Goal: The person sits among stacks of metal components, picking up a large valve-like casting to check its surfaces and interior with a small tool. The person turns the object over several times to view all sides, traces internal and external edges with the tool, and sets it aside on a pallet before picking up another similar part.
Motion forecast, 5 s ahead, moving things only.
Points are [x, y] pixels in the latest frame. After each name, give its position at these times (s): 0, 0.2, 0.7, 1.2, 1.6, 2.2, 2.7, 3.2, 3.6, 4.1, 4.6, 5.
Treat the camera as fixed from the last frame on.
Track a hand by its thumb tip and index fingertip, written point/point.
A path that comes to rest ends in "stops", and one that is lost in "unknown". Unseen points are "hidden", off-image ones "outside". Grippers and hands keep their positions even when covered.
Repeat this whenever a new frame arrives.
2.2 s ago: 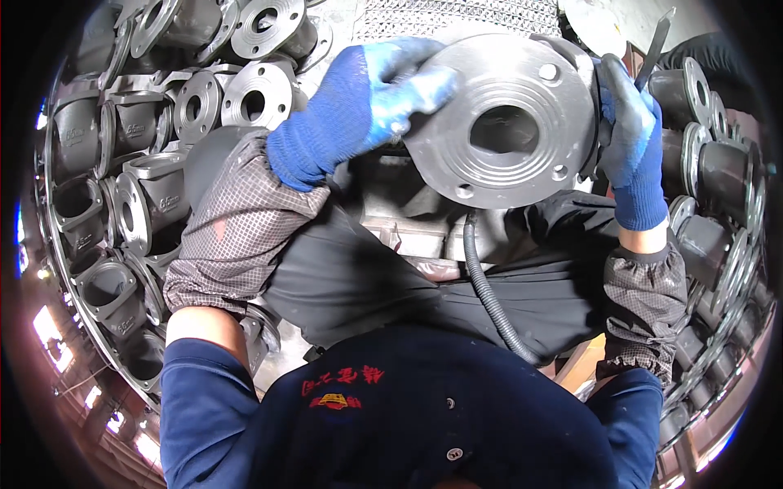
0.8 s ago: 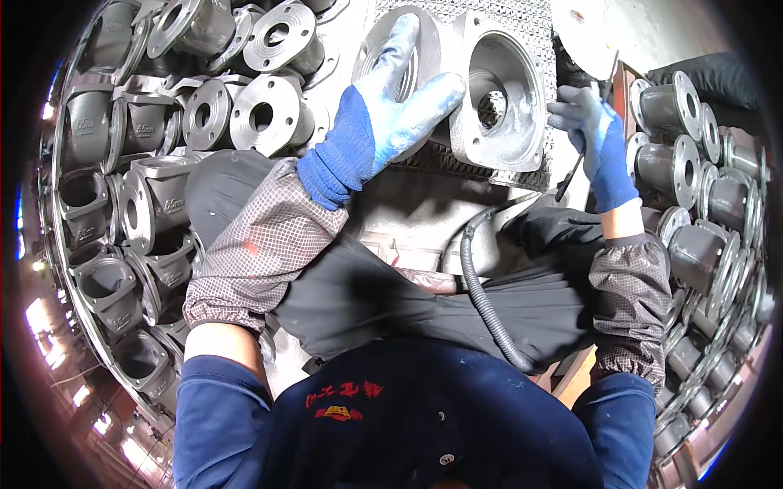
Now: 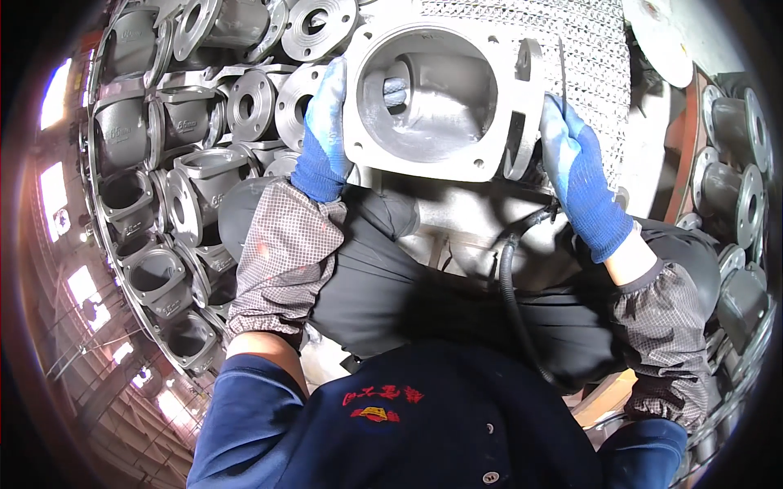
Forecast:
grey flanged valve casting: [440, 100] [439, 89] [432, 66] [458, 115] [465, 104] [468, 64] [472, 50] [470, 72] [477, 94] [473, 104] [477, 111] [484, 119]
thin metal scraper tool: [564, 92] [565, 81] [551, 44] [576, 79] [584, 75] [591, 61] [602, 60] [562, 149] [508, 236] [475, 185] [443, 167] [441, 167]
left hand: [340, 66]/[366, 55] [335, 56]/[360, 43] [343, 30]/[369, 20] [366, 53]/[397, 49] [373, 32]/[410, 26] [372, 15]/[415, 10] [376, 9]/[418, 11] [396, 91]/[386, 47] [402, 132]/[404, 97] [404, 163]/[405, 124] [413, 174]/[417, 146] [415, 174]/[425, 159]
right hand: [544, 108]/[531, 97] [547, 94]/[533, 87] [535, 51]/[523, 51] [553, 118]/[553, 67] [552, 111]/[552, 67] [577, 56]/[549, 76] [587, 65]/[552, 76] [596, 92]/[572, 97] [494, 286]/[477, 260] [494, 237]/[493, 197] [484, 236]/[470, 184] [474, 238]/[464, 183]

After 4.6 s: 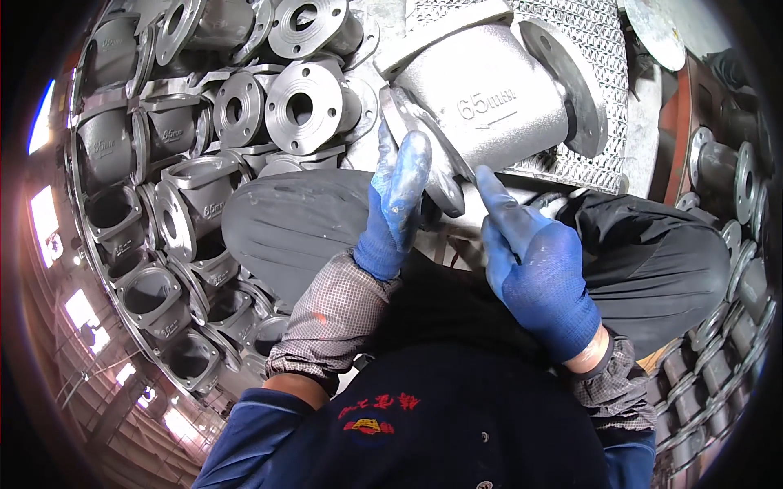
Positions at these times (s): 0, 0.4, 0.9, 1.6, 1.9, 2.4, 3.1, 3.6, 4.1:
grey flanged valve casting: [487, 100] [490, 109] [495, 112] [498, 116] stops
left hand: [423, 168]/[427, 138] [424, 168]/[431, 152] [436, 172]/[444, 162] [441, 179]/[447, 158] [441, 185]/[440, 155] [441, 187]/[444, 161] [442, 187]/[445, 163] [442, 186]/[448, 183] [437, 177]/[451, 172]
right hand: [503, 228]/[487, 175] [493, 231]/[479, 174] [493, 215]/[476, 187] [507, 225]/[496, 188] [508, 235]/[494, 191] [496, 235]/[476, 203] [496, 236]/[482, 196] [506, 215]/[490, 189] [513, 236]/[500, 198]

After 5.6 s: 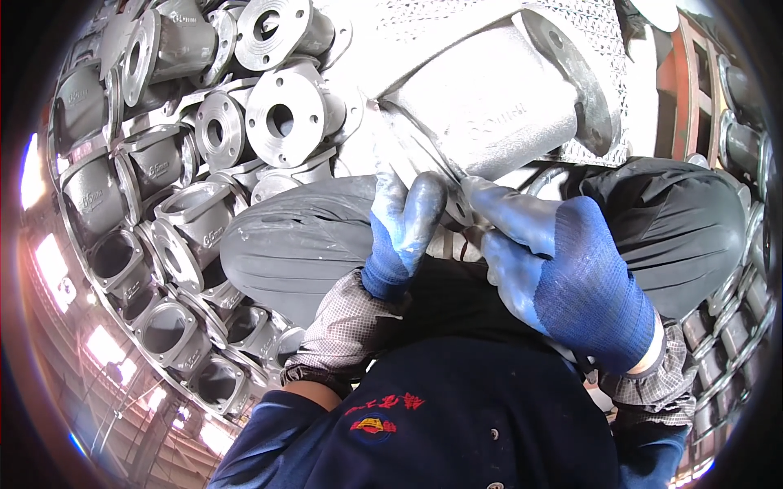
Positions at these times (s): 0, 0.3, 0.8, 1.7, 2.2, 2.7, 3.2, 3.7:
grey flanged valve casting: [489, 105] [490, 105] [491, 105] [486, 100] [484, 81] [465, 69] [475, 79] [458, 76]
thin metal scraper tool: [450, 169] [451, 168] [450, 166] [453, 173] [505, 32] outside hidden hidden
left hand: [434, 188]/[441, 181] [434, 185]/[438, 177] [433, 179]/[439, 155] [432, 181]/[429, 156] [406, 151]/[411, 111] [377, 72]/[371, 65] [411, 74]/[423, 84] [358, 108]/[382, 86]
right hand: [498, 249]/[484, 214] [499, 248]/[485, 214] [497, 236]/[482, 196] [504, 244]/[486, 203] [610, 14]/outside outside outside outside

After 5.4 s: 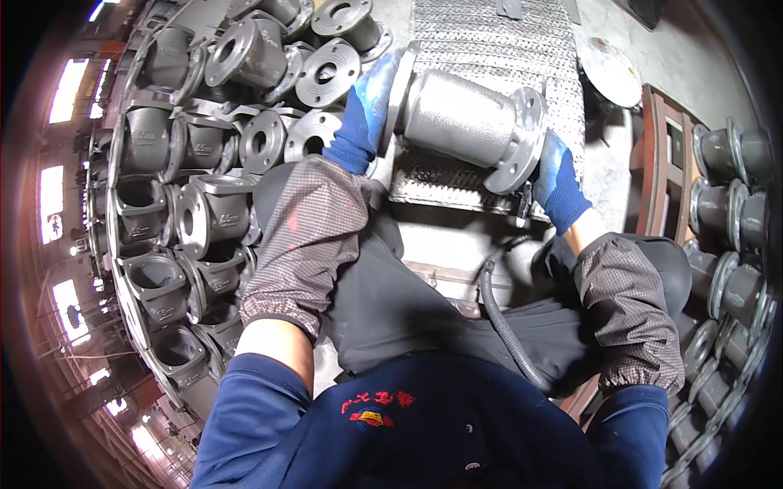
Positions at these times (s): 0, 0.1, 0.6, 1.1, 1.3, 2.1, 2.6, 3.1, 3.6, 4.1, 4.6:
grey flanged valve casting: [462, 119] [446, 122] [436, 133] [443, 141] [450, 160] [423, 118] [414, 110] [414, 112] [445, 116] [508, 130] [471, 140]
thin metal scraper tool: [520, 55] [529, 93] [512, 80] [518, 80] [519, 92] [507, 66] [505, 71] [531, 77] [590, 25] [574, 46] [532, 56]
left hand: [406, 83]/[407, 52] [385, 99]/[377, 70] [372, 115]/[381, 103] [368, 130]/[370, 101] [382, 136]/[383, 99] [348, 42]/[370, 45] [334, 51]/[355, 52] [343, 58]/[347, 51] [418, 74]/[392, 45] [506, 211]/[556, 169] [423, 85]/[437, 80]
right hand: [541, 123]/[523, 118] [530, 115]/[514, 112] [516, 103]/[505, 100] [514, 101]/[506, 97] [519, 121]/[507, 117] [507, 78]/[487, 83] [498, 85]/[485, 89] [515, 89]/[499, 79] [583, 67]/[566, 49] [584, 92]/[574, 105] [529, 83]/[525, 90]

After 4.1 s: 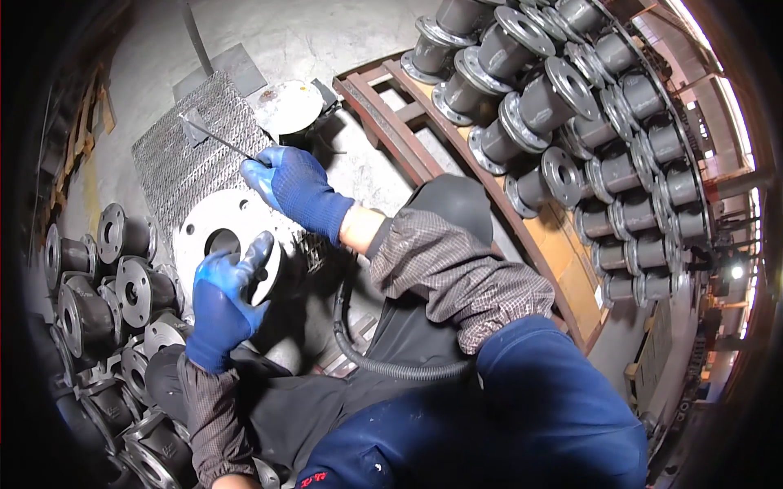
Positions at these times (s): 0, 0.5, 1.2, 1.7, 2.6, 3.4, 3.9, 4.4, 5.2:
grey flanged valve casting: [226, 248] [235, 266] [204, 274] [217, 253] [239, 231] [234, 248] [241, 257] [228, 260] [220, 261]
thin metal scraper tool: [228, 144] [221, 173] [238, 163] [255, 159] [278, 154] [284, 170] [296, 201] [303, 193] hidden
left hand: [277, 294]/[275, 239] [181, 258]/[189, 244] [176, 273]/[168, 250] [147, 273]/[161, 258] [179, 243]/[191, 229] [191, 275]/[175, 258] [212, 288]/[177, 267] [210, 280]/[193, 261] [199, 292]/[192, 271]
right hand: [255, 168]/[263, 179] [232, 194]/[238, 198] [241, 185]/[229, 183] [246, 196]/[243, 189] [276, 189]/[274, 179] [288, 202]/[283, 206] [301, 222]/[289, 225] [312, 215]/[307, 212] [334, 246]/[321, 243]

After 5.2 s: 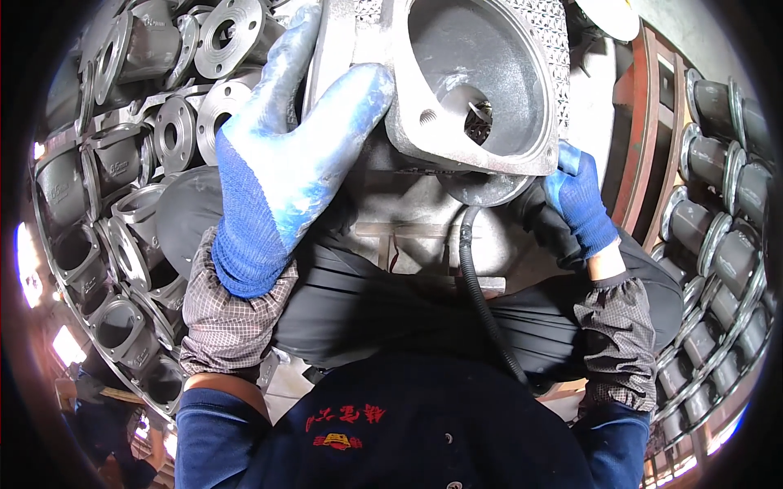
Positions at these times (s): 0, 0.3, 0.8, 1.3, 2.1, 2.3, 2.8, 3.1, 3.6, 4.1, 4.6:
left hand: [352, 103]/[372, 62] [349, 70]/[343, 17] [359, 96]/[371, 44] [332, 67]/[318, 27] [339, 96]/[362, 52] [339, 94]/[364, 47] [337, 103]/[367, 48] [337, 102]/[363, 48] [337, 86]/[334, 44] [373, 89]/[331, 14] [378, 77]/[355, 15]
right hand: [540, 162]/[529, 143] [538, 155]/[530, 139] [543, 164]/[532, 149] [527, 172]/[525, 152] [528, 172]/[521, 158] [525, 175]/[526, 158] [526, 168]/[515, 152] [528, 169]/[516, 150] [535, 164]/[522, 147] [537, 158]/[527, 145] [637, 138]/[619, 99]

